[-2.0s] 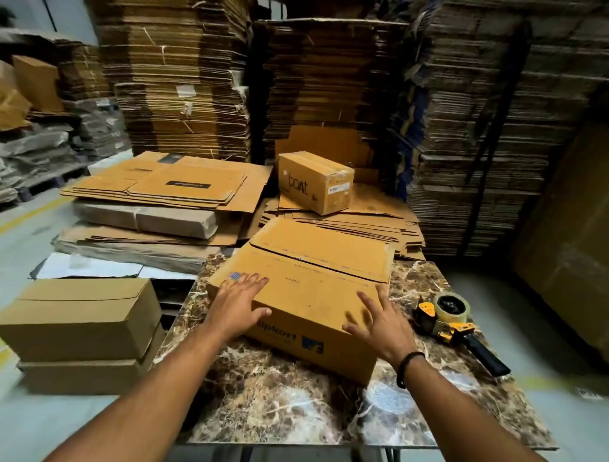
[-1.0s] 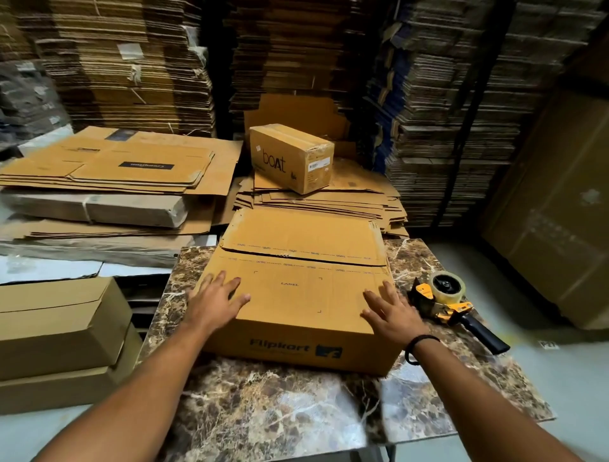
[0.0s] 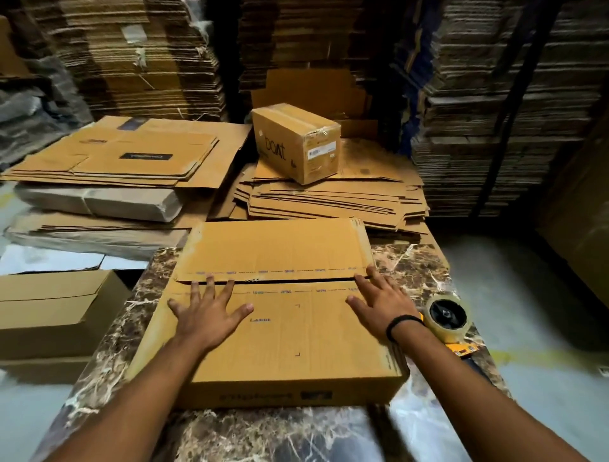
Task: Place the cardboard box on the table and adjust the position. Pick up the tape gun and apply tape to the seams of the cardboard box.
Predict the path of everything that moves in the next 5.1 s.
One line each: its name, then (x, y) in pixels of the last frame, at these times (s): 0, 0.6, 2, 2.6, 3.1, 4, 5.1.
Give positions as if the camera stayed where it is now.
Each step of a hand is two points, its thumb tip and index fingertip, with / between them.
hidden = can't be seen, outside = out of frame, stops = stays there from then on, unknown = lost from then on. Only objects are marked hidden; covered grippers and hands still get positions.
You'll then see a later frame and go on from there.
large Flipkart cardboard box: (274, 305) (263, 308) (258, 314) (261, 302) (286, 314) (276, 314) (280, 312)
yellow and black tape gun: (451, 335) (439, 338) (244, 242) (184, 262) (223, 252) (263, 266) (336, 275)
left hand: (251, 303)/(230, 276) (352, 313)/(343, 279) (177, 266)/(184, 250) (159, 289)/(166, 295) (185, 303)/(189, 296) (203, 294)/(201, 277) (284, 295)/(267, 270)
right hand: (349, 296)/(356, 273) (457, 367)/(471, 363) (250, 282)/(257, 278) (201, 277)/(203, 272) (236, 266)/(238, 260) (273, 289)/(273, 282) (369, 294)/(370, 284)

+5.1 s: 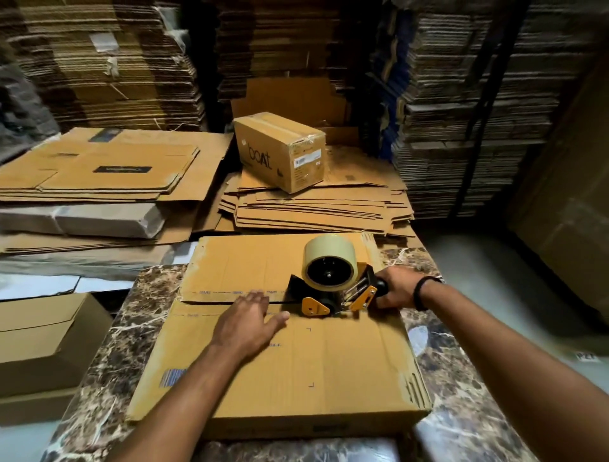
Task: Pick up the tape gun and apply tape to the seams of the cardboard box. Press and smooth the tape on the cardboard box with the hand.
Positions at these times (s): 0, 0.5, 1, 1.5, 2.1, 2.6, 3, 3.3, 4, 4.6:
large Flipkart cardboard box: (284, 329) (279, 328) (281, 322) (279, 321) (277, 318) (278, 310) (279, 309) (277, 310) (271, 306) (270, 308)
yellow and black tape gun: (335, 286) (385, 283) (404, 286) (426, 285) (436, 297) (425, 310) (422, 321) (417, 331) (433, 337) (442, 341)
left hand: (289, 311)/(267, 286) (314, 318)/(302, 293) (376, 323)/(354, 290) (395, 327)/(377, 295) (413, 325)/(385, 283) (394, 335)/(381, 288) (400, 335)/(382, 292) (395, 334)/(381, 289) (398, 328)/(382, 290) (387, 323)/(384, 294)
right hand: (373, 304)/(374, 293) (429, 301)/(432, 291) (441, 309)/(450, 301) (468, 309)/(477, 304) (471, 329)/(475, 325) (458, 336)/(466, 329) (450, 359)/(454, 359) (456, 357)/(464, 350) (453, 372)/(467, 370) (387, 333)/(388, 314)

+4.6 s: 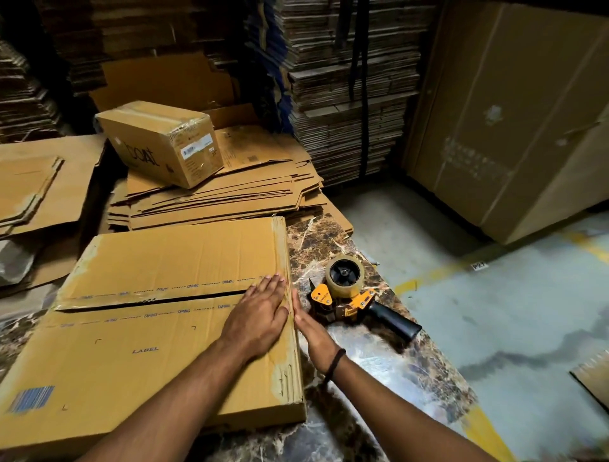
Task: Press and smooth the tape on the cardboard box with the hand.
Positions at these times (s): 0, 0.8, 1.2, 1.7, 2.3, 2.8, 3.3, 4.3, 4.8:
large Flipkart cardboard box: (162, 326) (166, 326) (157, 328) (146, 330) (152, 334) (158, 334) (162, 333) (173, 334) (174, 332)
left hand: (287, 301)/(283, 273) (287, 301)/(282, 272) (279, 298)/(275, 274) (265, 300)/(256, 273) (225, 315)/(222, 284) (200, 314)/(197, 283) (165, 313)/(165, 281) (110, 324)/(101, 292) (96, 325)/(88, 294)
right hand: (288, 312)/(292, 291) (296, 307)/(292, 291) (277, 296)/(275, 276) (261, 302)/(274, 272) (253, 297)/(259, 272) (215, 312)/(223, 283) (208, 309)/(219, 280) (159, 321)/(171, 291) (115, 328)/(127, 297)

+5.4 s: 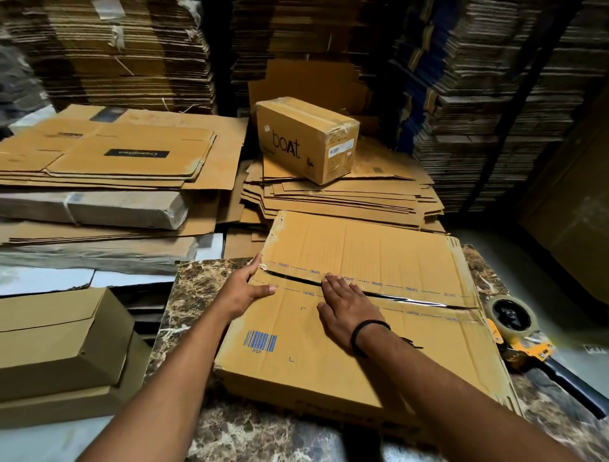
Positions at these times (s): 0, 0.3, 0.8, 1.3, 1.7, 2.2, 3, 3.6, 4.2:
large Flipkart cardboard box: (364, 319) (365, 319) (364, 320) (337, 326) (333, 325) (330, 330) (353, 331) (379, 322) (378, 317)
left hand: (273, 290)/(259, 252) (270, 287)/(267, 281) (297, 311)/(273, 279) (285, 315)/(273, 280) (284, 358)/(284, 311) (303, 342)/(287, 315) (332, 368)/(317, 340) (433, 416)/(384, 369) (420, 424)/(383, 370)
right hand: (320, 302)/(323, 276) (322, 302)/(325, 276) (445, 302)/(455, 284) (437, 337)/(450, 318) (427, 355)/(411, 318) (416, 306)/(418, 276) (461, 346)/(449, 303) (437, 391)/(423, 370) (413, 411)/(422, 376)

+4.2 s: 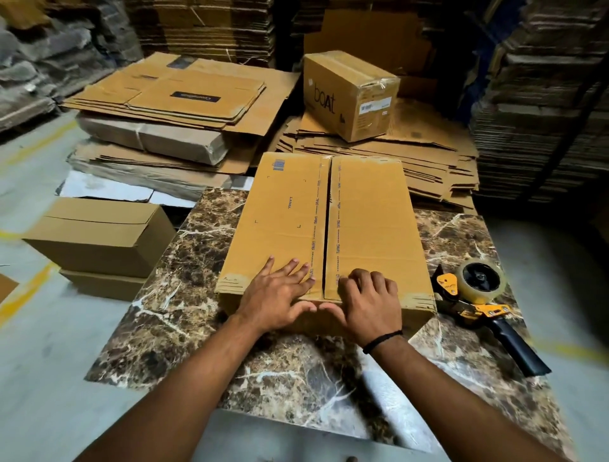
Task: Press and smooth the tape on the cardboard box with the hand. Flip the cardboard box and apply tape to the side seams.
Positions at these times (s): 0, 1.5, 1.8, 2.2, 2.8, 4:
yellow and black tape gun: (481, 303) (474, 304) (502, 262) (384, 231) (221, 244) (233, 260)
left hand: (319, 305)/(316, 274) (419, 315)/(416, 276) (422, 315)/(417, 276) (326, 253)/(342, 252) (194, 283)/(201, 284) (219, 307)/(227, 307)
right hand: (324, 302)/(348, 288) (467, 331)/(475, 341) (479, 293)/(487, 300) (385, 285)/(392, 277) (246, 284)/(256, 273) (264, 294)/(269, 287)

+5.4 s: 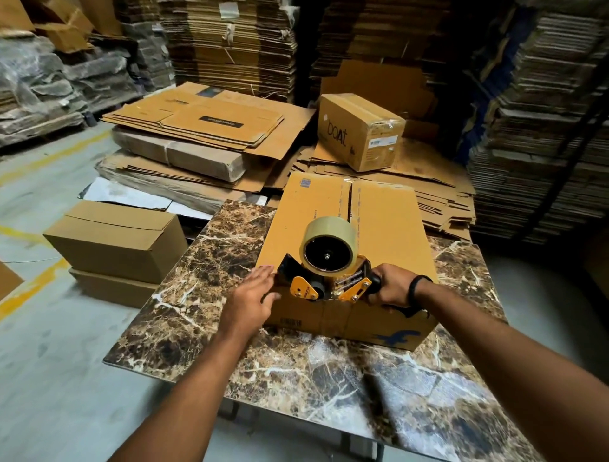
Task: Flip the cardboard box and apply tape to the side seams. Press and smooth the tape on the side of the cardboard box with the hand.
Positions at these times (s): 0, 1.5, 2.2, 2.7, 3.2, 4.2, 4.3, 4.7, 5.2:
large Flipkart cardboard box: (347, 255) (347, 247) (345, 247) (339, 245) (340, 245) (341, 245) (339, 247) (335, 246) (333, 247)
yellow and black tape gun: (331, 272) (459, 303) (489, 322) (464, 334) (449, 332) (464, 326) (473, 328) stops
left hand: (274, 300)/(274, 275) (343, 306)/(339, 279) (378, 314)/(401, 297) (380, 310)/(396, 294) (373, 312)/(395, 292) (382, 315)/(396, 292) (382, 315)/(395, 293) (388, 312)/(398, 292) (397, 314)/(403, 284)
right hand: (370, 301)/(373, 297) (491, 339)/(485, 333) (525, 364)/(528, 362) (476, 377)/(488, 377) (490, 359)/(494, 352) (481, 349)/(491, 328) (457, 337)/(469, 306) (418, 347)/(425, 307) (414, 338)/(427, 299)

